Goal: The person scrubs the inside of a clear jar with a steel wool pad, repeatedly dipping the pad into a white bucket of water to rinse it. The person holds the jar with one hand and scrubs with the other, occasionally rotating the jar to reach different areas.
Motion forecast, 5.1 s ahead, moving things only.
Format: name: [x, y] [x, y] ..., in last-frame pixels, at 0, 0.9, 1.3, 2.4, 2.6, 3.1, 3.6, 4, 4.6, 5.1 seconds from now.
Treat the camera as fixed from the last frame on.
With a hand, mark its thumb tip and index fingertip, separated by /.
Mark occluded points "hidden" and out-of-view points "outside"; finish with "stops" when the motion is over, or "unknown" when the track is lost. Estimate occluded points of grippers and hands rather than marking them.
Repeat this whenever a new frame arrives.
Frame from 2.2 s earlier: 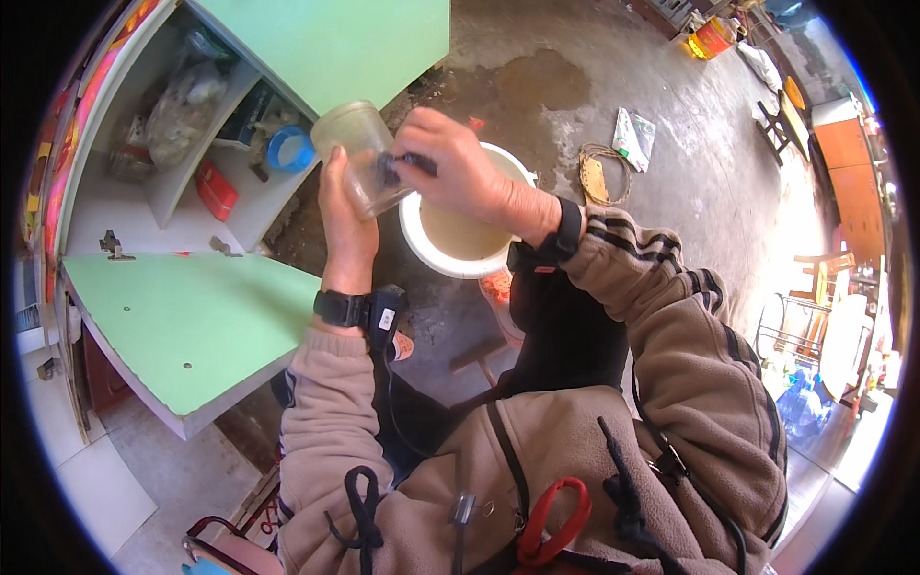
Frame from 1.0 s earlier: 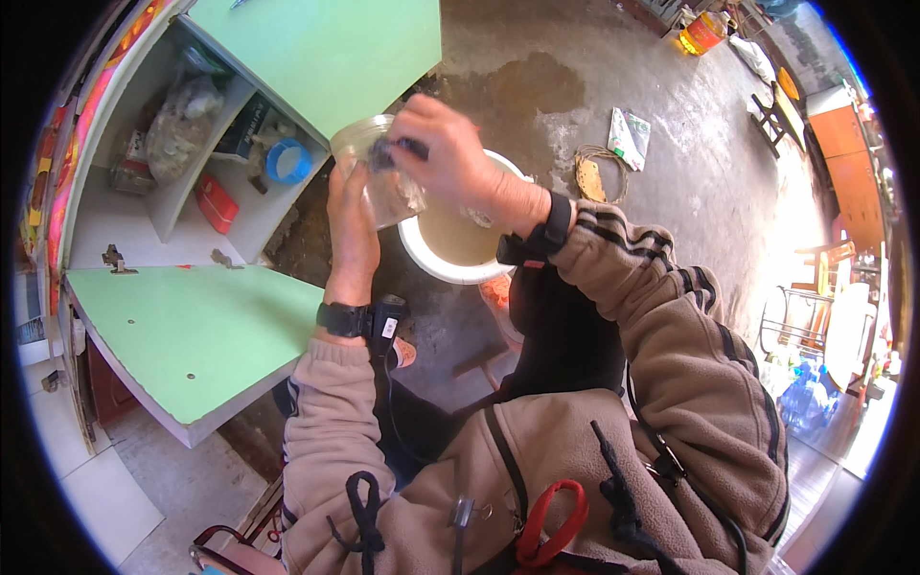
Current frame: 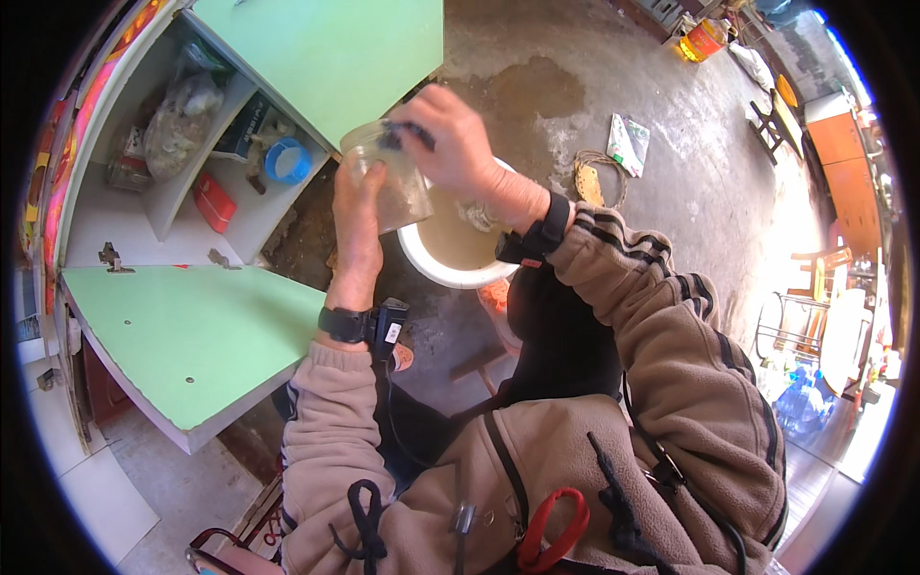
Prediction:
clear plastic jar: [387, 177] [394, 177] [391, 185] [381, 171] [387, 172] [362, 167] [367, 168] [363, 167] [358, 170] [375, 165]
dark steel wool scrubber: [400, 135] [407, 135] [394, 163] [394, 159] [405, 126] [396, 190] [389, 193] [390, 196] [399, 181] [409, 148]
left hand: [374, 164]/[371, 145] [383, 162]/[382, 147] [412, 173]/[368, 147] [342, 168]/[376, 146] [340, 166]/[376, 145] [324, 167]/[359, 143] [340, 164]/[367, 147] [325, 168]/[364, 144] stops
right hand: [397, 135]/[391, 126] [408, 135]/[399, 128] [400, 152]/[395, 148] [396, 140]/[393, 128] [402, 129]/[400, 116] [398, 175]/[392, 167] [390, 172]/[387, 161] [396, 176]/[386, 167] [391, 179]/[384, 172] [410, 142]/[405, 130]

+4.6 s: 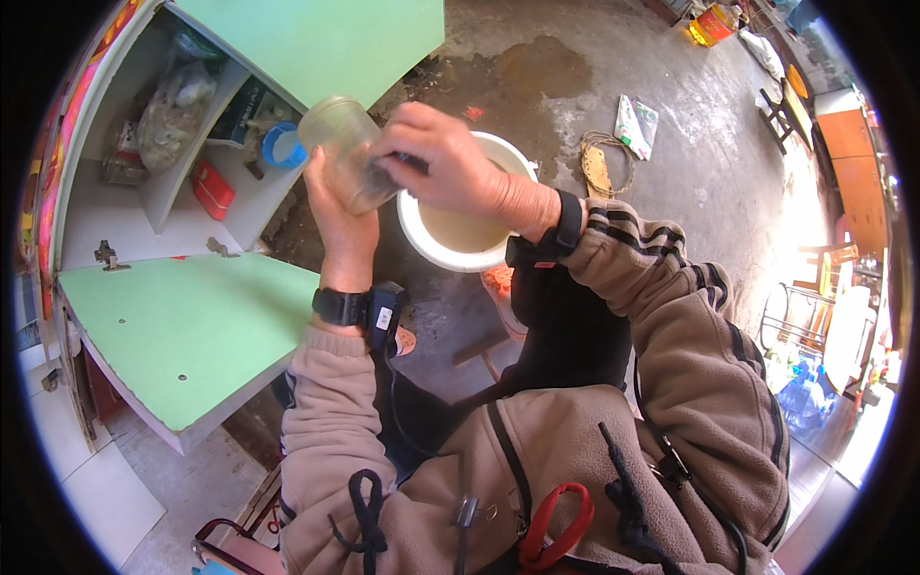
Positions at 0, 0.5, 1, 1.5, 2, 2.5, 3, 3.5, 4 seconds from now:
clear plastic jar: [349, 154] [367, 148] [403, 155] [394, 152] [387, 150] [396, 154] [402, 164] [379, 143] [399, 144]
dark steel wool scrubber: [391, 165] [401, 129] [408, 123] [411, 105] [406, 125] [402, 142] [407, 129] [446, 91] [412, 97]
left hand: [311, 150]/[347, 131] [315, 152]/[360, 123] [378, 154]/[401, 135] [351, 158]/[398, 135] [348, 158]/[389, 135] [385, 161]/[395, 133] [421, 173]/[375, 125] [355, 163]/[351, 118] [377, 164]/[387, 126]
right hand: [383, 163]/[374, 156] [402, 123]/[397, 111] [409, 112]/[412, 106] [402, 107]/[404, 103] [395, 127]/[388, 116] [403, 121]/[403, 114] [408, 121]/[404, 113] [427, 93]/[426, 84] [407, 92]/[406, 77]

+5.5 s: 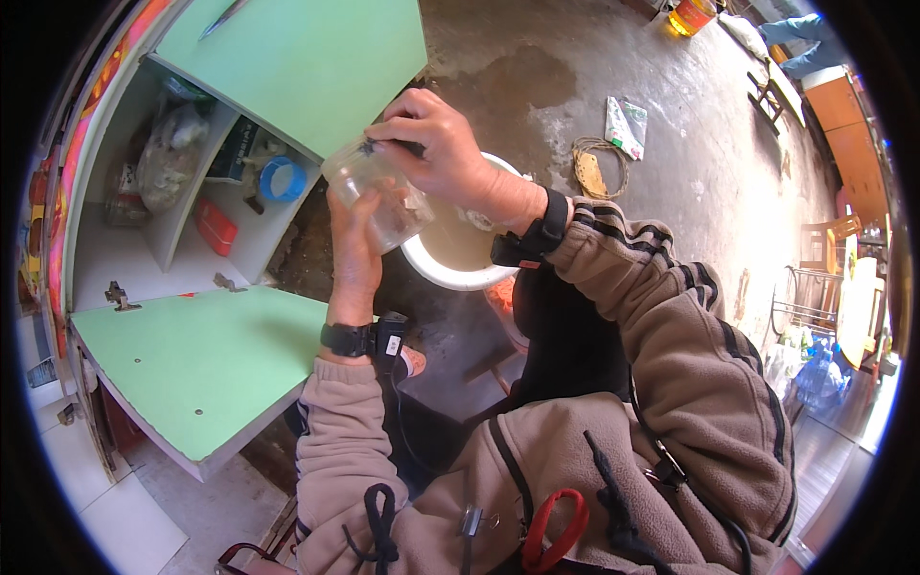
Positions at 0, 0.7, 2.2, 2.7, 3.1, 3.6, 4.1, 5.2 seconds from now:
clear plastic jar: [378, 196] [364, 190] [354, 191] [372, 191] [367, 188] [374, 199] [379, 200] [366, 191]
dark steel wool scrubber: [382, 147] [385, 140] [382, 165] [379, 148] [405, 130] [379, 156] [378, 162] [390, 127]
left hand: [366, 187]/[366, 160] [325, 193]/[359, 162] [304, 190]/[347, 158] [334, 180]/[372, 157] [352, 179]/[358, 158] [373, 175]/[363, 166] [388, 173]/[361, 162] [319, 191]/[353, 160]
right hand: [381, 152]/[370, 136] [378, 150]/[371, 134] [378, 178]/[365, 162] [373, 155]/[363, 141] [396, 133]/[387, 122] [376, 158]/[369, 150] [381, 164]/[374, 157] [379, 136]/[372, 122]

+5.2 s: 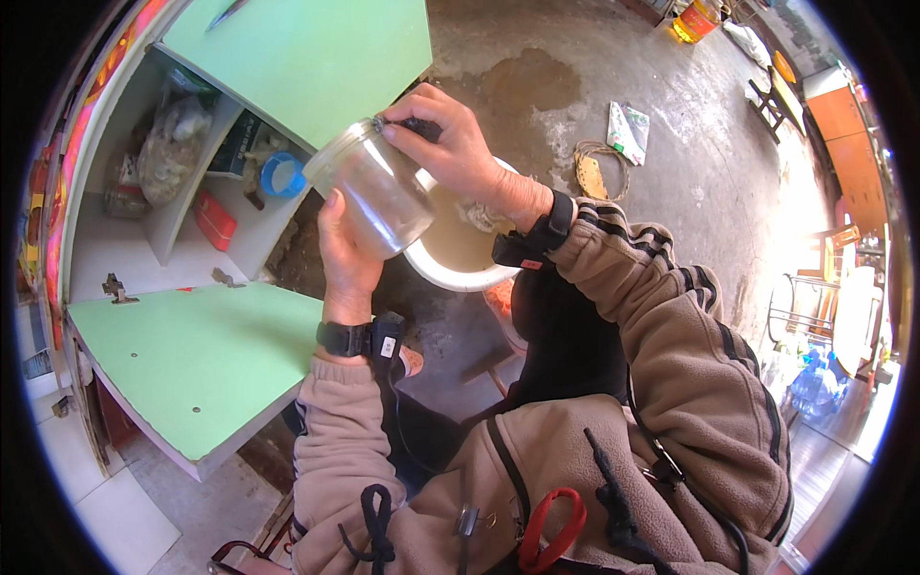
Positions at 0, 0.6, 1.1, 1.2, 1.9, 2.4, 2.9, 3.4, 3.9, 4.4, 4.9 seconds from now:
clear plastic jar: [371, 188] [382, 182] [370, 188] [376, 191] [371, 190] [380, 189] [381, 192] [384, 199] [384, 207] [377, 194] [377, 198]
dark steel wool scrubber: [398, 125] [388, 152] [382, 152] [385, 144] [392, 136] [383, 158] [384, 151] [385, 148] [382, 159] [396, 133] [394, 138]
left hand: [324, 187]/[359, 157] [346, 183]/[371, 151] [329, 181]/[360, 151] [336, 182]/[366, 153] [314, 179]/[358, 154] [344, 172]/[372, 149] [357, 180]/[370, 157] [373, 176]/[369, 149] [380, 180]/[361, 158] [339, 187]/[363, 160] [339, 191]/[367, 159]
right hand: [387, 133]/[381, 119] [382, 158]/[375, 140] [381, 153]/[376, 137] [381, 149]/[377, 134] [383, 150]/[379, 134] [378, 159]/[371, 144] [382, 150]/[374, 136] [377, 161]/[369, 151] [375, 156]/[368, 145] [383, 142]/[377, 127] [381, 148]/[377, 133]

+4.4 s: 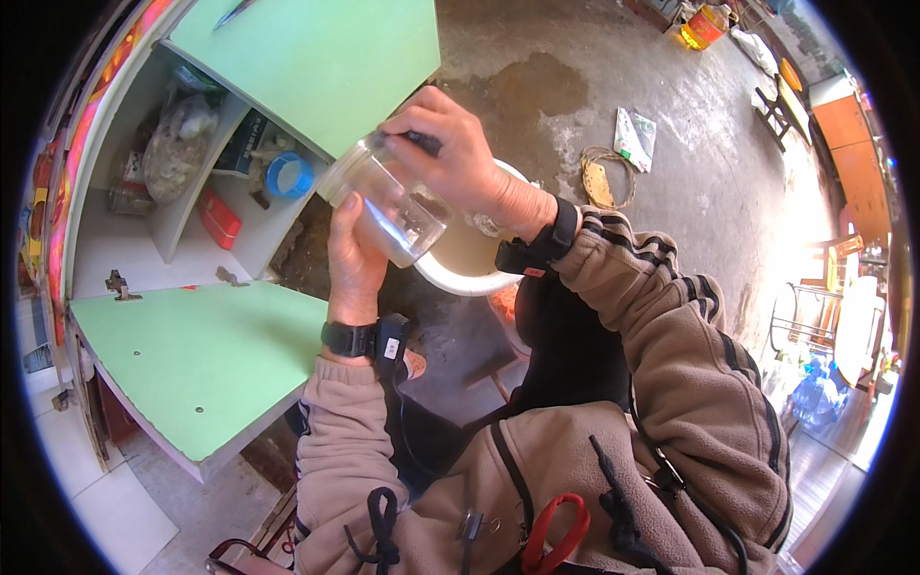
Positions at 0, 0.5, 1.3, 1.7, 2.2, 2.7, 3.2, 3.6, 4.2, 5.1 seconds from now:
clear plastic jar: [384, 200] [384, 204] [393, 185] [389, 200] [386, 200] [390, 198] [372, 193] [355, 196] [364, 197] [372, 191]
dark steel wool scrubber: [404, 139] [402, 144] [401, 153] [408, 144] [408, 153] [415, 147] [378, 147] [351, 163] [374, 150] [399, 144]
left hand: [346, 192]/[371, 165] [345, 196]/[375, 164] [349, 185]/[379, 156] [359, 190]/[379, 159] [350, 194]/[373, 161] [353, 195]/[370, 162] [331, 184]/[369, 151] [315, 190]/[352, 152] [313, 190]/[345, 157] [322, 194]/[350, 146]
right hand: [391, 147]/[385, 133] [389, 154]/[385, 139] [394, 162]/[388, 146] [395, 157]/[389, 142] [392, 160]/[384, 147] [394, 162]/[392, 148] [366, 161]/[361, 143] [345, 173]/[332, 157] [357, 167]/[352, 149] [388, 159]/[380, 144]

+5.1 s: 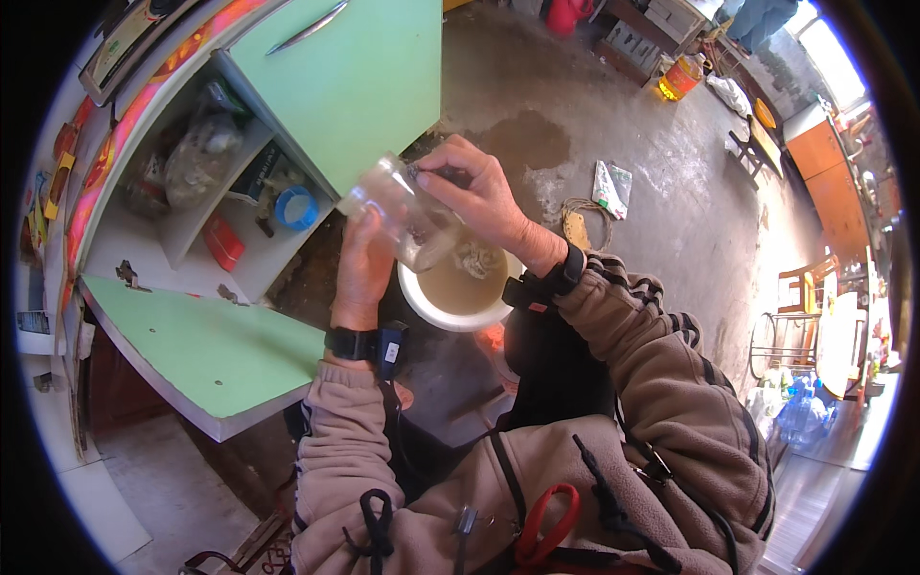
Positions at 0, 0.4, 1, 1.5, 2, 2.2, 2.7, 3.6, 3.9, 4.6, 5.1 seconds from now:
clear plastic jar: [401, 211] [414, 204] [396, 220] [397, 221] [398, 223] [402, 222] [404, 223] [413, 216] [420, 210] [408, 224] [399, 223]
left hand: [365, 206]/[383, 174] [379, 199]/[398, 173] [360, 201]/[393, 187] [353, 202]/[392, 181] [360, 206]/[390, 185] [372, 205]/[390, 184] [389, 202]/[385, 180] [368, 208]/[396, 187] [378, 201]/[400, 183] [386, 208]/[405, 193] [372, 213]/[396, 190]

